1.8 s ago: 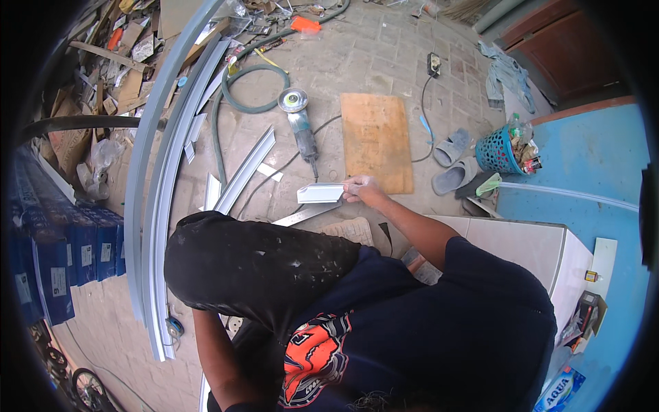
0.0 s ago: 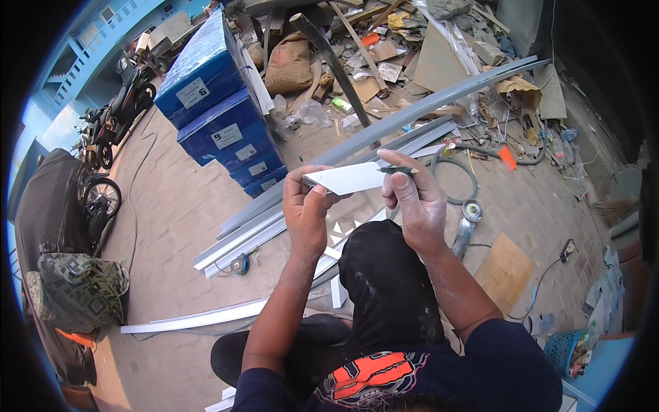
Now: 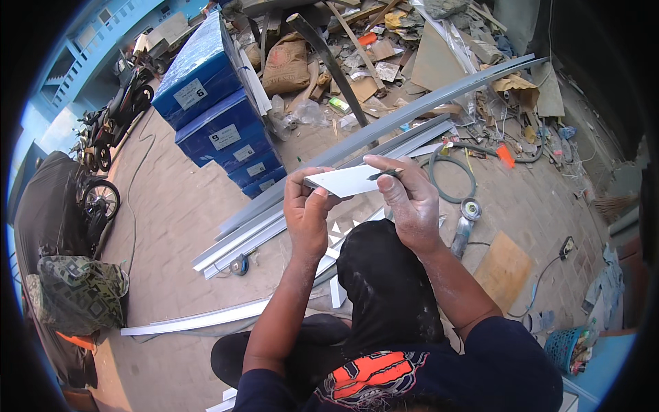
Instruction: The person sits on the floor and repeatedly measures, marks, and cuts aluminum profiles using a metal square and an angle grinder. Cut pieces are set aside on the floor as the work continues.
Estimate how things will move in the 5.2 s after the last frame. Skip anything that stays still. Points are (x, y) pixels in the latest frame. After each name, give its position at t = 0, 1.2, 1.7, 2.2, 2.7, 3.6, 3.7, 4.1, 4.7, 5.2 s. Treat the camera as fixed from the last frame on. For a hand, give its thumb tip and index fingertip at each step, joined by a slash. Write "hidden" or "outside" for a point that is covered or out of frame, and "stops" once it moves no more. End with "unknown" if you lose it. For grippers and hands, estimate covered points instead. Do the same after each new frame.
short white mitred profile offcut: (346, 180) (357, 222) (396, 183) (391, 178) stops
dark green pencil: (384, 174) hidden hidden hidden (490, 309) (488, 311) (487, 310) (488, 311) (491, 303) (493, 296)
left hand: (321, 187)/(317, 171) (346, 224)/(347, 223) (272, 213)/(272, 217) (244, 292)/(241, 286) (242, 273)/(241, 265) stops
right hand: (390, 174)/(382, 156) (370, 235)/(371, 222) (392, 187)/(395, 186) (406, 245)/(407, 239) (488, 300)/(487, 300) (489, 305)/(490, 305) (489, 305)/(490, 305) (488, 305)/(489, 304) (487, 304)/(489, 303) (491, 292)/(491, 292)

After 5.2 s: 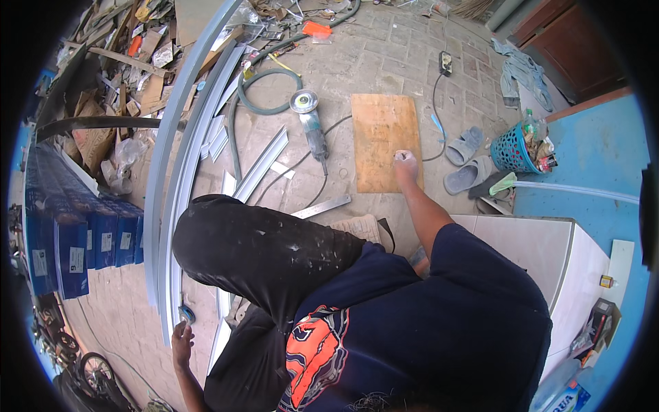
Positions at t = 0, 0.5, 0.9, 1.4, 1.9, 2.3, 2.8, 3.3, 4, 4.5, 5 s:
dark green pencil: (402, 157) (377, 154) (375, 152) (374, 152) (368, 164) (382, 156) (381, 153) hidden hidden hidden hidden
left hand: (188, 325)/(185, 321) (186, 324)/(184, 322) (186, 324)/(183, 322) (186, 325)/(183, 322) (185, 325)/(183, 323) (185, 325)/(183, 322) (185, 325)/(182, 322) (185, 325)/(184, 322) (169, 345)/(170, 337) (257, 343)/(264, 333) (275, 316)/(280, 308)
right hand: (397, 154)/(398, 154) (373, 151)/(376, 148) (371, 152)/(372, 149) (370, 152)/(371, 149) (364, 162)/(366, 157) (378, 153)/(380, 151) (379, 150)/(380, 149) (397, 166)/(398, 161) (381, 173)/(380, 167) (286, 190)/(282, 182) (278, 219)/(259, 203)

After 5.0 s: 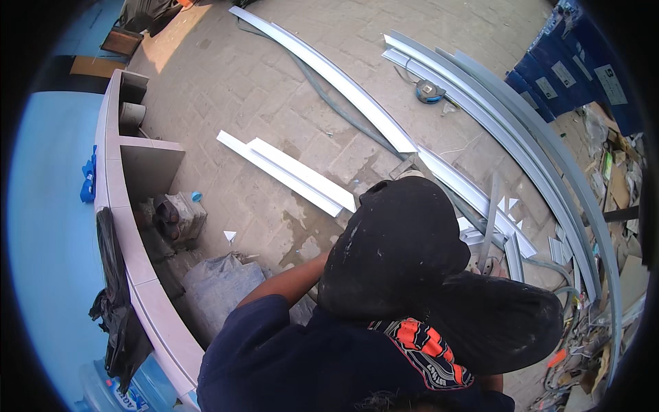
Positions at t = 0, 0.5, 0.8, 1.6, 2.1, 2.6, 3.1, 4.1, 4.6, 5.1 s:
medium-length white aluminum profile: (514, 257) (513, 273) (533, 254) (525, 120) (532, 162) (531, 184) (498, 273) (502, 288) (502, 292) (498, 298)
long steel ruler: (491, 219) (491, 219) (491, 219) (524, 238) (543, 249) (555, 220) (525, 266) (534, 302) (532, 305) (520, 322)
left hand: (397, 227)/(396, 223) (366, 186)/(364, 182) (422, 126)/(416, 123) (530, 120)/(511, 111) (495, 69)/(509, 82) (540, 102)/(526, 99) (545, 173)/(526, 160) (536, 209)/(521, 195) (534, 215)/(521, 199) (532, 220)/(519, 203)
right hand: (474, 270)/(496, 257) (508, 266)/(518, 265) (535, 246)/(536, 245) (514, 256)/(519, 256) (549, 253)/(549, 246) (526, 267)/(520, 262) (502, 297)/(497, 293) (507, 320)/(502, 315) (505, 323)/(499, 319) (497, 336)/(492, 334)

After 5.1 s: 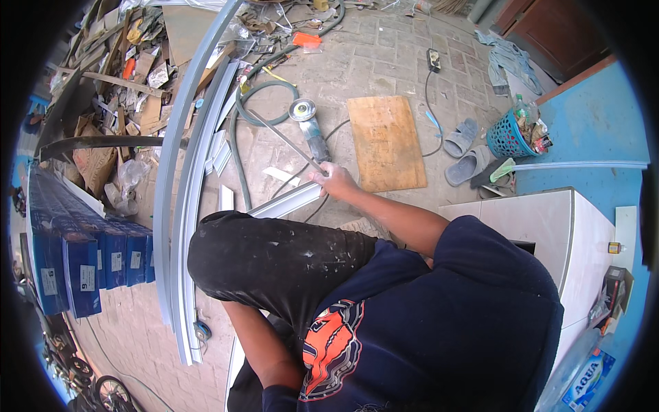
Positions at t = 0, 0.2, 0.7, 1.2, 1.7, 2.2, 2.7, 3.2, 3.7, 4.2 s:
medium-length white aluminum profile: (280, 204) (279, 204) (273, 202) (198, 215) (165, 248) (148, 271) (150, 265) (153, 261) (149, 261) (155, 262)
long steel ruler: (290, 143) (289, 144) (278, 139) (230, 117) (183, 186) (168, 248) (172, 244) (177, 237) (172, 240) (182, 237)
left hand: (204, 243)/(209, 249) (205, 242)/(209, 248) (195, 234)/(199, 241) (155, 256)/(159, 251) (136, 303)/(132, 276) (127, 324)/(121, 301) (130, 297)/(119, 299) (127, 295)/(119, 297) (127, 298)/(119, 299) (136, 302)/(129, 303)
right hand: (306, 175)/(317, 167) (307, 175)/(317, 168) (301, 172)/(307, 173) (261, 155)/(265, 150) (233, 185)/(205, 154) (215, 218)/(174, 200) (214, 221)/(175, 202) (218, 217)/(182, 199) (221, 214)/(183, 198) (214, 222)/(170, 195)

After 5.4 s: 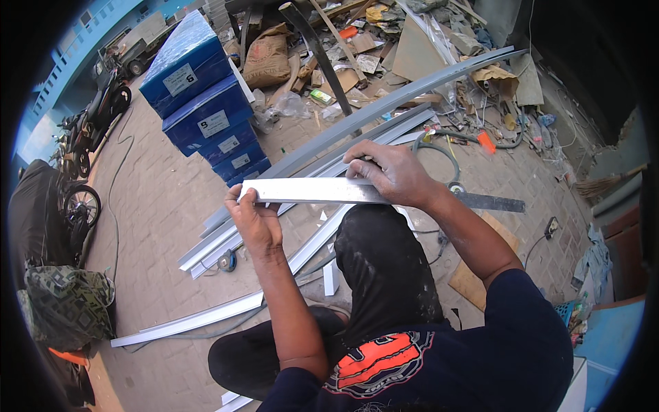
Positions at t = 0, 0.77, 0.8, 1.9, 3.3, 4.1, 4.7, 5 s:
medium-length white aluminum profile: (321, 187) (329, 192) (329, 192) (328, 188) (323, 188) (323, 188) (308, 192) (327, 184)
long steel ruler: (360, 193) (371, 197) (371, 197) (372, 191) (358, 193) (360, 192) (438, 194) (426, 191)
dark green pencil: (368, 164) (385, 174) (385, 174) (386, 170) (367, 170) (366, 169) (520, 183) (488, 175)
left hand: (250, 190)/(237, 184) (251, 193)/(241, 186) (251, 192)/(241, 184) (247, 188)/(237, 182) (249, 189)/(237, 182) (248, 188)/(236, 182) (226, 183)/(230, 179) (231, 177)/(233, 174)
right hand: (358, 164)/(351, 156) (380, 183)/(378, 176) (380, 181)/(377, 175) (379, 180)/(377, 175) (361, 179)/(359, 174) (362, 175)/(360, 170) (503, 186)/(501, 170) (453, 211)/(454, 180)

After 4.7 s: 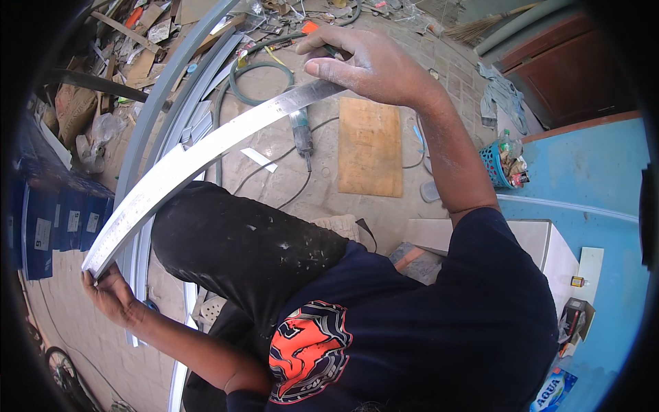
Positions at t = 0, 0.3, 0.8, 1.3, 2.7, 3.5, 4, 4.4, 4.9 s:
medium-length white aluminum profile: (144, 211) (153, 189) (125, 206) (119, 228) (109, 325) (92, 362) (109, 375) (146, 376) (145, 375)
long steel ruler: (218, 140) (216, 139) (151, 115) (201, 151) (178, 174) (178, 174) (178, 174) (178, 174) hidden
metal try square: hidden hidden hidden hidden (185, 307) (79, 353) (107, 363) (143, 361) (158, 382)
dark green pencil: (334, 51) (285, 67) (228, 95) hidden hidden hidden hidden (68, 308) (80, 324)
left hand: (84, 271)/(85, 262) (81, 264)/(83, 256) (68, 286)/(70, 283) (97, 285)/(99, 286) (98, 335)/(117, 321) (94, 388)/(78, 353) (108, 398)/(97, 364) (138, 387)/(140, 372) (150, 399)/(138, 392)
right hand: (305, 70)/(299, 51) (252, 144)/(239, 104) (212, 118)/(215, 98) (230, 159)/(236, 149) (198, 287)/(190, 281) (89, 322)/(78, 305) (57, 318)/(35, 293) (83, 327)/(84, 303) (96, 339)/(98, 314)

